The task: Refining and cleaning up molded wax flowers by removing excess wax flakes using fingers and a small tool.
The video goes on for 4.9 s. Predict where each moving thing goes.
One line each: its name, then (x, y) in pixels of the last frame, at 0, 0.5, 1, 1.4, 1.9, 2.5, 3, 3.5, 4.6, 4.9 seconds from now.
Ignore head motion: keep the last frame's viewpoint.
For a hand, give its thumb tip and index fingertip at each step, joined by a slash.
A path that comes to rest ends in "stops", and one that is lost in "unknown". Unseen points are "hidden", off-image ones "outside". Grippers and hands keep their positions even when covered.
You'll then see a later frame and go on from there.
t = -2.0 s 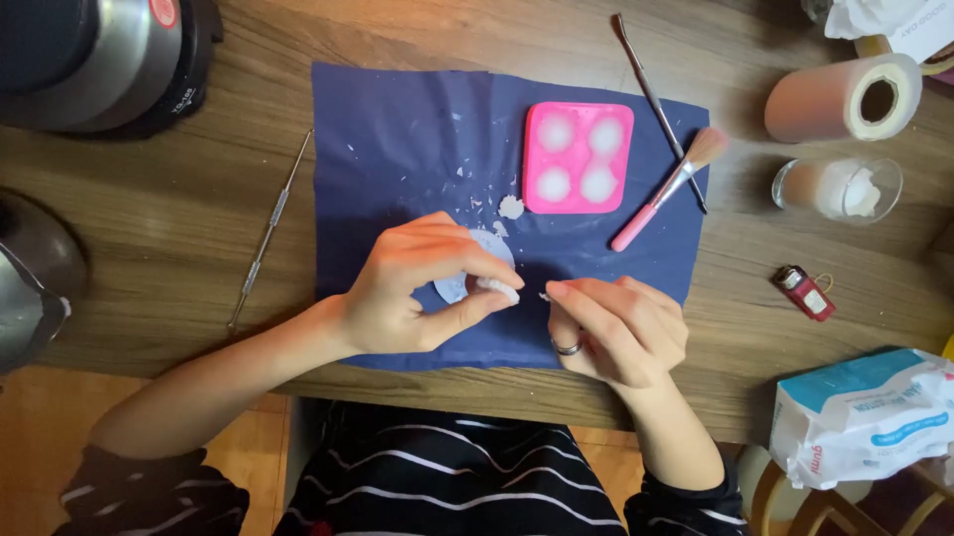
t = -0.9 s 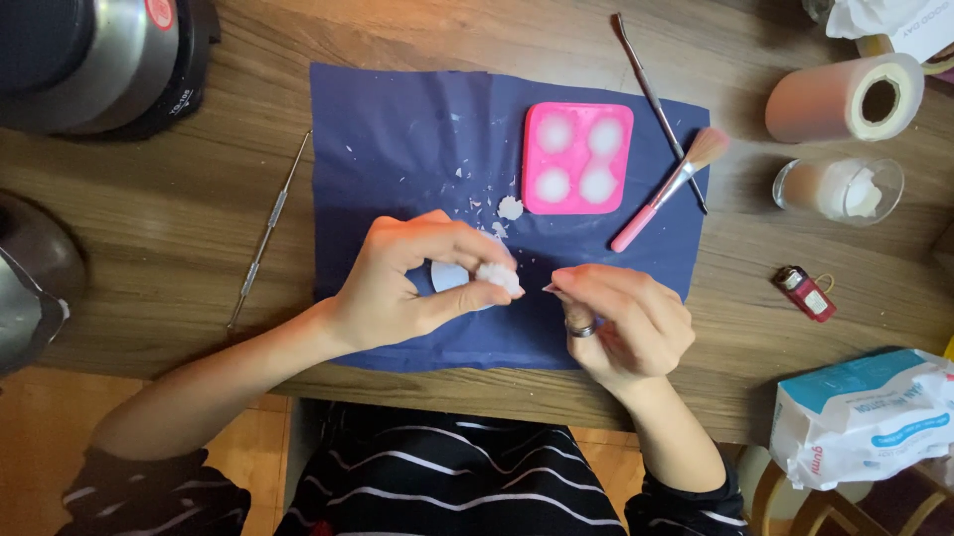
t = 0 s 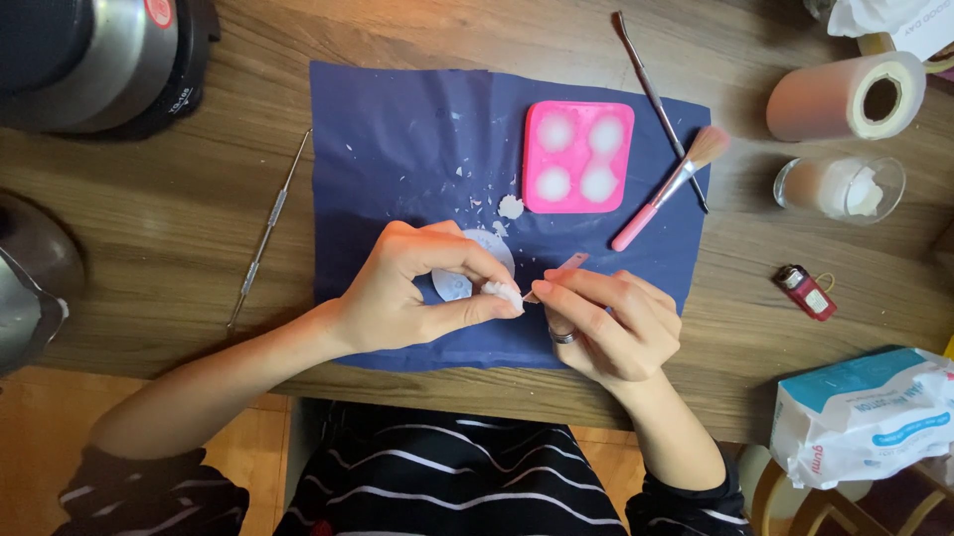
small flat metal blade: (556, 277) (553, 274) (552, 274) (552, 279) (544, 290) (535, 302) (533, 303) (533, 301) (558, 279) (558, 279)
left hand: (514, 306)/(518, 291) (516, 308)/(519, 296) (517, 310)/(519, 302) (517, 299)/(524, 293) (518, 305)/(521, 318) (520, 316)/(515, 327) (521, 316)/(514, 329) (520, 314)/(513, 327) (515, 300)/(516, 314) (515, 300)/(516, 314)
right hand: (559, 276)/(535, 284) (553, 277)/(532, 285) (555, 278)/(531, 284) (562, 274)/(537, 285) (549, 274)/(541, 279) (540, 288)/(532, 294) (537, 290)/(529, 296) (536, 286)/(530, 298) (549, 280)/(542, 293) (549, 282)/(542, 294)

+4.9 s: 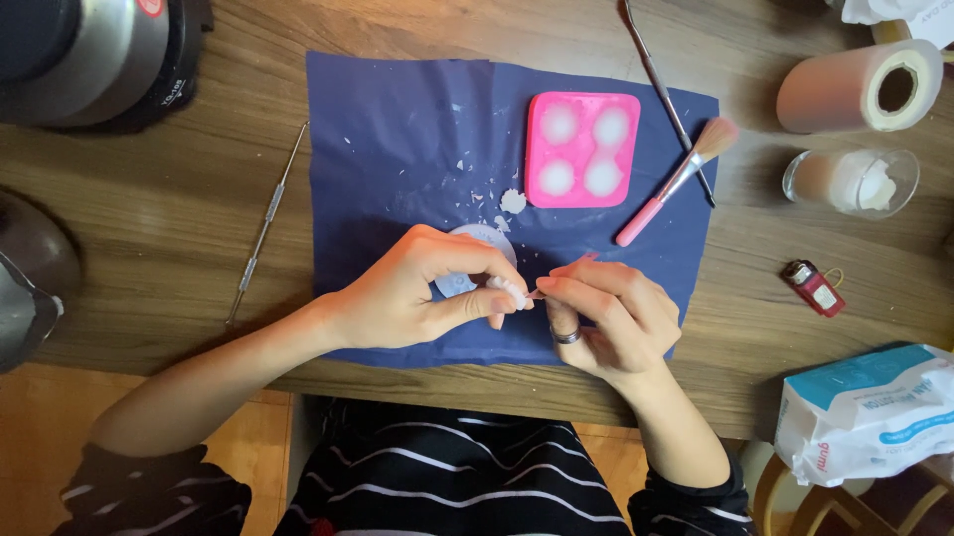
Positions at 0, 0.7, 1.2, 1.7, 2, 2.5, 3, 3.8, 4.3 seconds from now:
small white wax flower: (508, 290) (508, 292) (508, 294) (509, 291) (512, 302) (512, 311) stops
small flat metal blade: (562, 275) (564, 270) (560, 268) (563, 289) (549, 291) (536, 302) stops
left hand: (518, 298)/(520, 312) (520, 300)/(523, 312) (520, 302)/(523, 314) (520, 308)/(527, 314) (521, 323)/(522, 327) (522, 325)/(516, 336) stops
right hand: (553, 278)/(546, 290) (563, 272)/(536, 289) (562, 274)/(534, 286) (571, 270)/(561, 278) (553, 277)/(544, 281) (538, 289)/(530, 300) stops

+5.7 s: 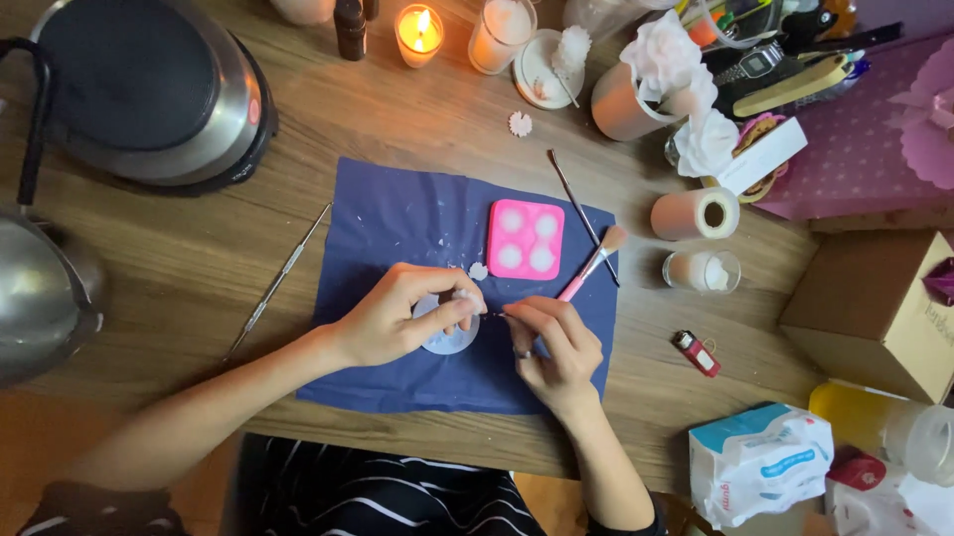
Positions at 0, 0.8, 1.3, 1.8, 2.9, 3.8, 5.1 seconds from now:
small white wax flower: (464, 302) (481, 318) (483, 323) (485, 327) (484, 327) (484, 331) (482, 341)
small flat metal blade: (502, 314) (521, 318) (521, 319) (523, 321) (528, 322) (527, 323) (515, 322)
left hand: (474, 297)/(473, 321) (486, 327)/(488, 329) (486, 330)/(492, 331) (490, 336)/(494, 336) (491, 333)/(493, 335) (491, 338)/(491, 341) (488, 350)/(487, 355)
right hand: (507, 309)/(503, 310) (520, 321)/(510, 327) (518, 324)/(508, 329) (518, 326)/(505, 329) (513, 331)/(505, 335) (510, 334)/(506, 337) (515, 332)/(497, 341)

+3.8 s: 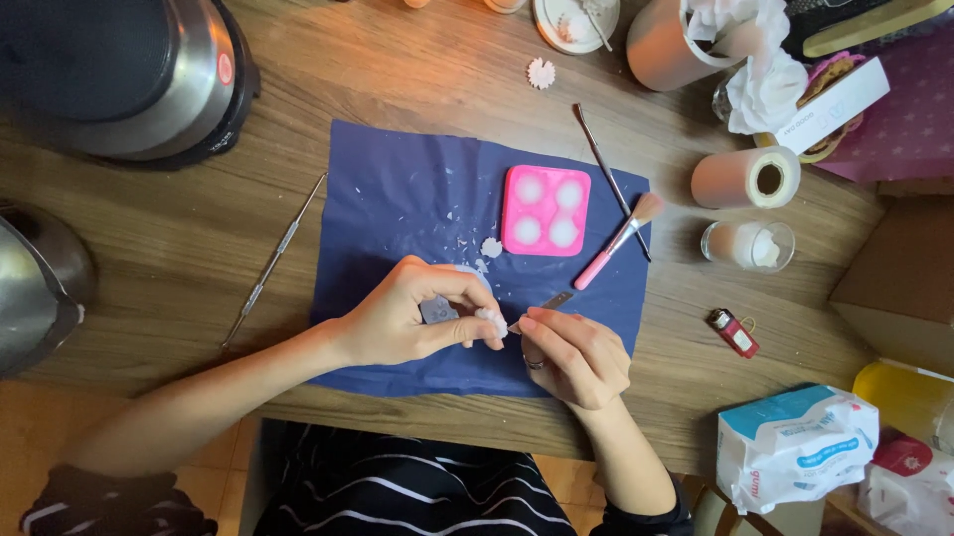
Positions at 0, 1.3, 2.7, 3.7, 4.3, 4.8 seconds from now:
small flat metal blade: (543, 310) (530, 308) (514, 331) (511, 330) (509, 329) (514, 319)

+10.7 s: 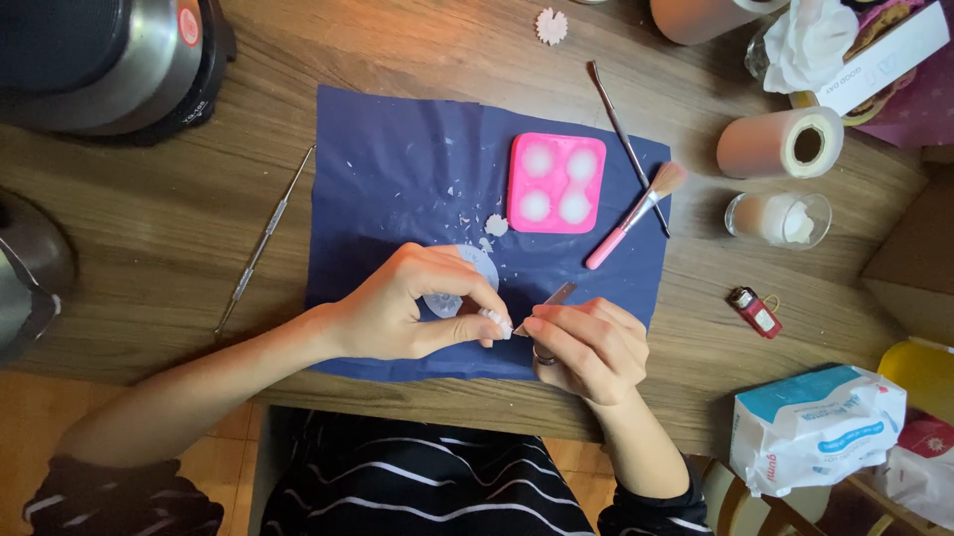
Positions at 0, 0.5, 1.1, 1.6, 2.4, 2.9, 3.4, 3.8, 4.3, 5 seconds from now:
small flat metal blade: (546, 307) (542, 307) (543, 314) (518, 328) (518, 328) (524, 312) (542, 306) (543, 306) (533, 303) (529, 321)
left hand: (507, 325)/(508, 334) (508, 329)/(505, 340) (509, 329)/(507, 344) (508, 329)/(498, 345) (508, 330)/(497, 346) (503, 319)/(499, 329) (505, 333)/(505, 330) (508, 341)/(503, 335) (510, 351)/(497, 349) (507, 343)/(494, 344)
right hand: (543, 316)/(527, 324) (539, 315)/(524, 320) (540, 321)/(535, 322) (520, 314)/(515, 320) (517, 315)/(514, 325) (529, 298)/(525, 305) (530, 308)/(524, 320) (536, 314)/(522, 326) (533, 329)/(522, 324) (530, 315)/(525, 323)

